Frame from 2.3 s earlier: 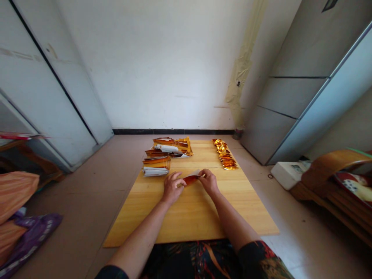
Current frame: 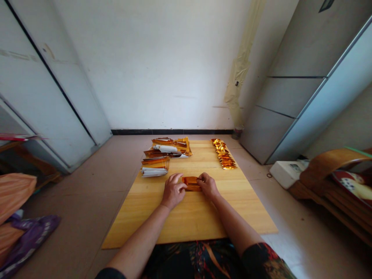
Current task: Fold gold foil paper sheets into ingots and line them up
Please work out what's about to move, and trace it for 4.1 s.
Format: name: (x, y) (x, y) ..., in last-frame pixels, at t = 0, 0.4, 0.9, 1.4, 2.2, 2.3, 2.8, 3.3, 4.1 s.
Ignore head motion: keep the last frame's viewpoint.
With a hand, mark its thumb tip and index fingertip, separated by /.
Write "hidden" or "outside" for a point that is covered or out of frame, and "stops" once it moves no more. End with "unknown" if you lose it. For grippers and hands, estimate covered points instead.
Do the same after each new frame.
left hand: (182, 188)/(187, 188) (183, 187)/(187, 185) (187, 189)/(188, 184) (188, 190)/(190, 182) (186, 192)/(189, 187) (186, 192)/(189, 187) (185, 193)/(189, 184) (186, 182)/(181, 177) (176, 174)/(176, 174)
right hand: (198, 181)/(200, 182) (200, 180)/(201, 181) (204, 183)/(204, 178) (204, 186)/(199, 184) (205, 185)/(203, 180) (204, 186)/(200, 179) (204, 180)/(200, 179) (199, 187)/(196, 186) (203, 185)/(195, 184)

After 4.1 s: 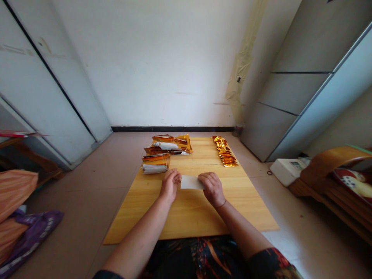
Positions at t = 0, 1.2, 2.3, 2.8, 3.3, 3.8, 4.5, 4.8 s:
gold foil paper sheet with white back: (191, 182) (192, 178) (193, 188) (197, 185) (197, 179) stops
left hand: (177, 172)/(176, 171) (193, 183)/(192, 179) (181, 184)/(184, 174) (181, 193)/(192, 186) (189, 180)/(190, 173) (191, 180)/(188, 169) (190, 187)/(195, 184) (192, 189)/(195, 185)
right hand: (204, 182)/(196, 181) (200, 181)/(199, 180) (200, 194)/(195, 194) (204, 193)/(198, 187) (202, 179)/(202, 170) (202, 181)/(200, 175) (202, 179)/(200, 172) (202, 182)/(199, 176)

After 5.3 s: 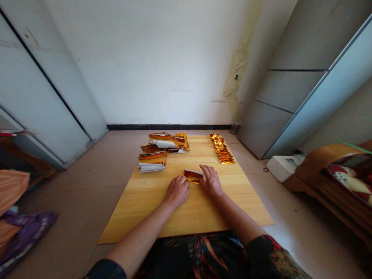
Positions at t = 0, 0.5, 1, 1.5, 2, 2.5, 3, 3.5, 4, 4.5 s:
gold foil paper sheet with white back: (194, 176) (192, 175) (191, 176) (192, 179) (193, 179) (193, 180) (193, 179) (193, 182) stops
left hand: (188, 187)/(190, 185) (188, 188)/(192, 182) (187, 188)/(189, 183) (184, 188)/(185, 186) (190, 192)/(193, 183) (193, 194)/(193, 183) (192, 194)/(195, 184) (193, 194)/(196, 184) (192, 194)/(194, 186) (186, 192)/(193, 186)
right hand: (200, 176)/(198, 166) (197, 178)/(195, 178) (197, 179)/(194, 179) (196, 188)/(194, 188) (196, 190)/(194, 187) (205, 173)/(200, 170) (195, 176)/(193, 171) (196, 178)/(191, 178) (195, 186)/(189, 179) (192, 185)/(189, 181)

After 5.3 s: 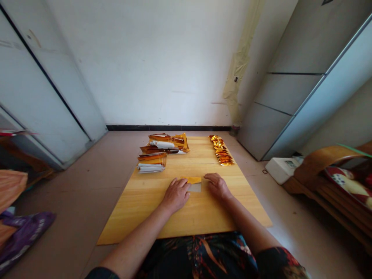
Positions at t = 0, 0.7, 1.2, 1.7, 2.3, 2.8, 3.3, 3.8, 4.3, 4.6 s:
left hand: (188, 192)/(192, 186) (192, 192)/(194, 187) (194, 191)/(195, 188) (192, 189)/(195, 187) stops
right hand: (210, 182)/(202, 178) (201, 188)/(197, 186) (199, 189)/(198, 185) (199, 193)/(197, 184) (199, 189)/(197, 184) (199, 185)/(198, 185) stops

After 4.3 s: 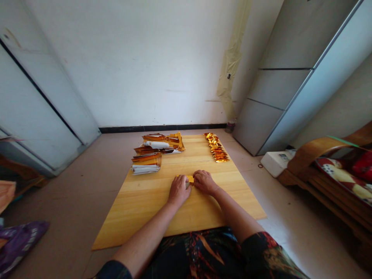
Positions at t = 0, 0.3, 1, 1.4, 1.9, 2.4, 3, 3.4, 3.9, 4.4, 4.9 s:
right hand: (195, 182)/(194, 183) (194, 182)/(194, 182) (195, 181)/(194, 182) (195, 180)/(194, 181) (195, 181)/(194, 182) (198, 180)/(194, 182) (193, 183)/(194, 181) (192, 184)/(194, 181) (195, 180)/(192, 181) (190, 188)/(186, 190) (190, 187)/(187, 185)

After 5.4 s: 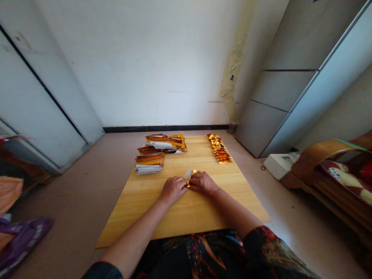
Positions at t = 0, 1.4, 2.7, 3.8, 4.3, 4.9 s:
right hand: (189, 187)/(190, 185) (190, 181)/(190, 182) (190, 178)/(191, 180) (192, 179)/(192, 180) (190, 181)/(191, 180) (196, 181)/(192, 180)

